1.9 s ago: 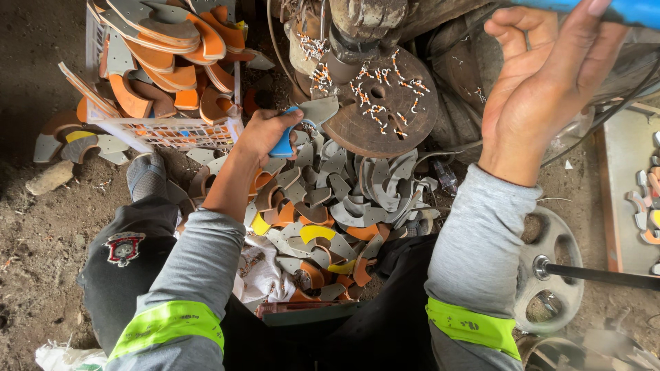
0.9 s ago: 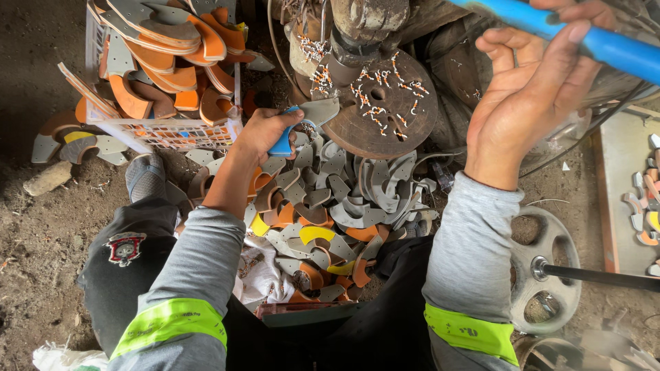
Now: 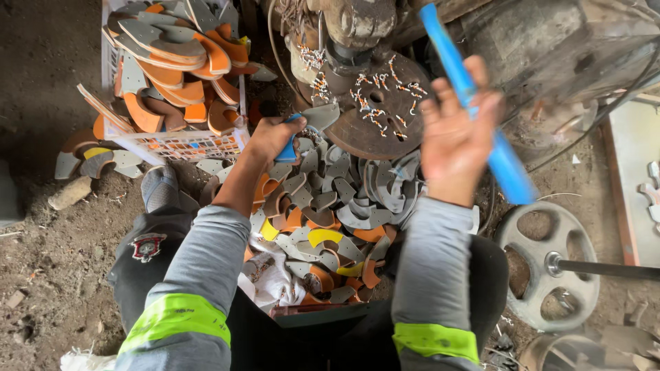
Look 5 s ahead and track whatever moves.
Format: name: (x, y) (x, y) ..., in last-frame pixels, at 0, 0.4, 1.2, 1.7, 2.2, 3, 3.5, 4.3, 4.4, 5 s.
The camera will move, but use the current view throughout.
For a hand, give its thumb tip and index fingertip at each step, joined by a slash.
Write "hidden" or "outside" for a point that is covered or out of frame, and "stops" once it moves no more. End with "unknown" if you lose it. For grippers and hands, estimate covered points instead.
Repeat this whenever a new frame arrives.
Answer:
blue press lever handle: (472, 103) (498, 87) (574, 39) (432, 97) hidden hidden hidden (618, 83) (619, 83) (608, 73)
blue and grey curved piece: (299, 124) (307, 121) (313, 119) (317, 117) (310, 156) (292, 200) stops
orange and grey curved piece: hidden hidden hidden hidden hidden hidden (215, 259) (306, 173) (311, 162) (303, 143)
white cloth: (272, 280) (272, 280) (272, 280) (272, 280) (272, 280) (250, 266) (268, 275) stops
left hand: (306, 120)/(303, 129) (309, 118)/(312, 123) (317, 115)/(316, 123) (320, 113)/(318, 120) (312, 151)/(308, 163) (219, 279)/(215, 277) (223, 227)/(217, 227) (307, 171)/(306, 178) (309, 163)/(311, 167) (309, 142)/(309, 146)
right hand: (505, 94)/(485, 85) outside (553, 43)/(559, 25) (455, 123)/(445, 115) unknown

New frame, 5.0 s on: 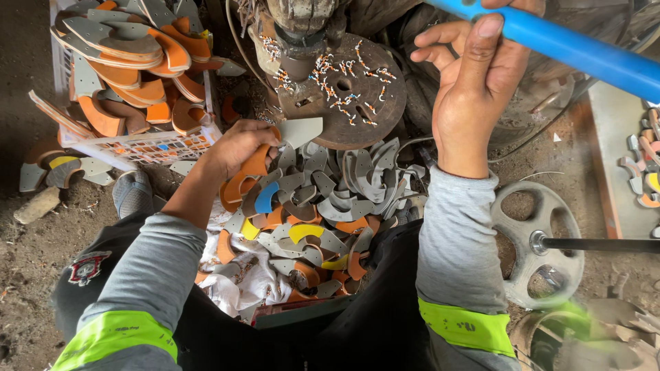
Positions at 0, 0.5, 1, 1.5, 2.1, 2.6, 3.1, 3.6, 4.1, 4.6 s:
blue press lever handle: (557, 43) outside outside (526, 12) (524, 15) (450, 94) (398, 88) (461, 60) (572, 9) (551, 18)
orange and grey curved piece: (274, 140) (269, 133) (267, 129) (267, 127) (268, 128) (268, 130) (269, 128) (280, 117) (286, 118) (285, 119)
left hand: (280, 139)/(280, 143) (277, 124)/(278, 134) (275, 121)/(272, 135) (277, 119)/(270, 136) (277, 118)/(270, 135) (275, 120)/(272, 134) (274, 122)/(272, 134) (282, 115)/(283, 124) (289, 115)/(291, 124) (290, 114)/(291, 123)
right hand: (492, 31)/outside outside outside (527, 20)/outside (529, 22)/outside (478, 83)/(461, 85) (428, 111)/(414, 105) outside (517, 12)/outside (520, 26)/(526, 3)

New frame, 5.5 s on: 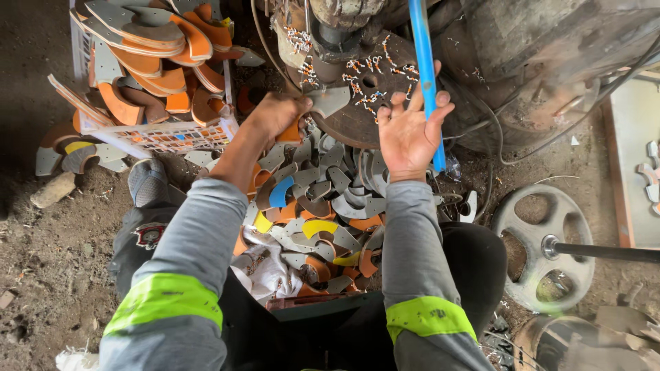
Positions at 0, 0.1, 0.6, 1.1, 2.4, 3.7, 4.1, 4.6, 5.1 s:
blue press lever handle: (427, 82) (435, 82) hidden hidden (567, 72) hidden (615, 42) (629, 41) (605, 22)
orange and grey curved piece: (306, 107) (306, 107) (301, 102) (301, 98) (305, 100) (275, 215) stops
orange and grey curved piece: hidden hidden hidden hidden hidden hidden hidden (269, 166) (297, 120)
white cloth: (265, 269) (265, 269) (265, 269) (265, 269) (265, 269) (244, 260) (238, 253) (265, 271) (265, 271)
left hand: (311, 103)/(312, 111) (310, 102)/(311, 109) (304, 95)/(307, 101) (306, 90)/(307, 100) (308, 95)/(311, 101) (230, 258)/(231, 248) (218, 279)/(219, 274) (273, 180)/(273, 174) (301, 114)/(303, 124)
right hand: (453, 108)/(438, 102) (465, 99)/(448, 96) outside (574, 2)/outside (535, 52)/(533, 47) (535, 26)/(521, 32) (545, 21)/(536, 20) (549, 11)/(538, 9) (561, 1)/outside

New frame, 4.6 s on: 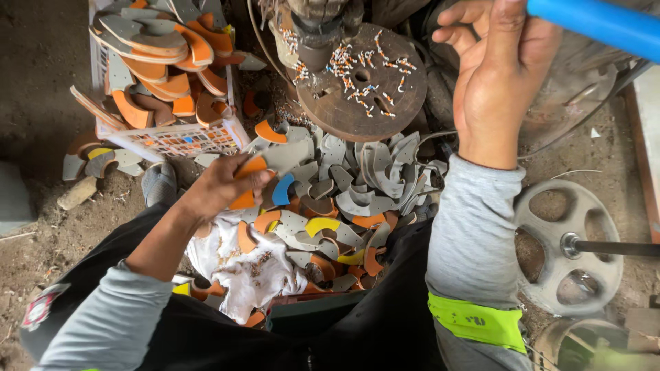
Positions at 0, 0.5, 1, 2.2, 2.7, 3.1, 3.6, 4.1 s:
blue press lever handle: (598, 21) (566, 2) outside outside (519, 59) (417, 76) (474, 43) outside
orange and grey curved piece: (263, 168) (290, 123) (283, 120) (283, 118) (283, 118) (290, 118) (294, 112) (293, 110)
left hand: (267, 182)/(268, 177) (294, 118)/(298, 128) (290, 115)/(294, 125) (291, 115)/(292, 129) (293, 117)/(293, 130) (298, 116)/(296, 128) (300, 111)/(303, 117) (300, 107)/(303, 115)
right hand: outside outside outside outside (515, 29)/(503, 32) (438, 100)/(426, 93) outside outside

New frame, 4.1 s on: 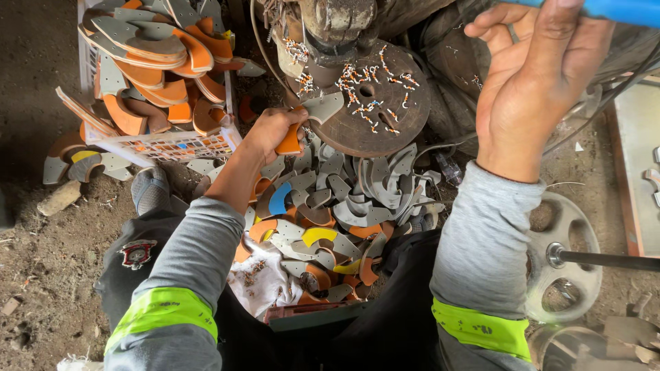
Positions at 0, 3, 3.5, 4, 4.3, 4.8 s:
blue press lever handle: (603, 7) hidden hidden hidden (609, 59) (583, 39)
orange and grey curved piece: (301, 116) (270, 191) stops
orange and grey curved piece: hidden hidden hidden (271, 226) (282, 181) (299, 136)
left hand: (305, 113)/(308, 121) (253, 328)/(249, 322) (255, 314)/(253, 308) (275, 231)/(276, 224) (284, 182)/(283, 188) (303, 133)/(304, 141)

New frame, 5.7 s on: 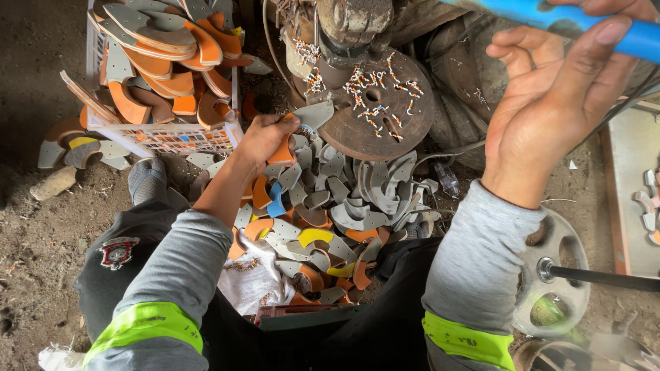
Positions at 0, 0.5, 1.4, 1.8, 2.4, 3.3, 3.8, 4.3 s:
blue press lever handle: (577, 23) (567, 31) (559, 45) (522, 100) (448, 100) (595, 52) (585, 49) (582, 51)
orange and grey curved piece: (293, 124) (292, 124) (294, 124) (296, 125) (297, 119) (305, 117) stops
left hand: (298, 121)/(299, 128) (297, 121)/(299, 127) (299, 122)/(299, 130) (300, 121)/(301, 130) (301, 116)/(302, 124) (309, 112)/(311, 122) stops
right hand: (601, 53)/(607, 19) (599, 56)/(585, 35) (598, 59)/(573, 48) (543, 106)/(529, 99) (485, 126)/(468, 118) (578, 60)/(594, 33) (585, 61)/(593, 31) (582, 63)/(580, 41)

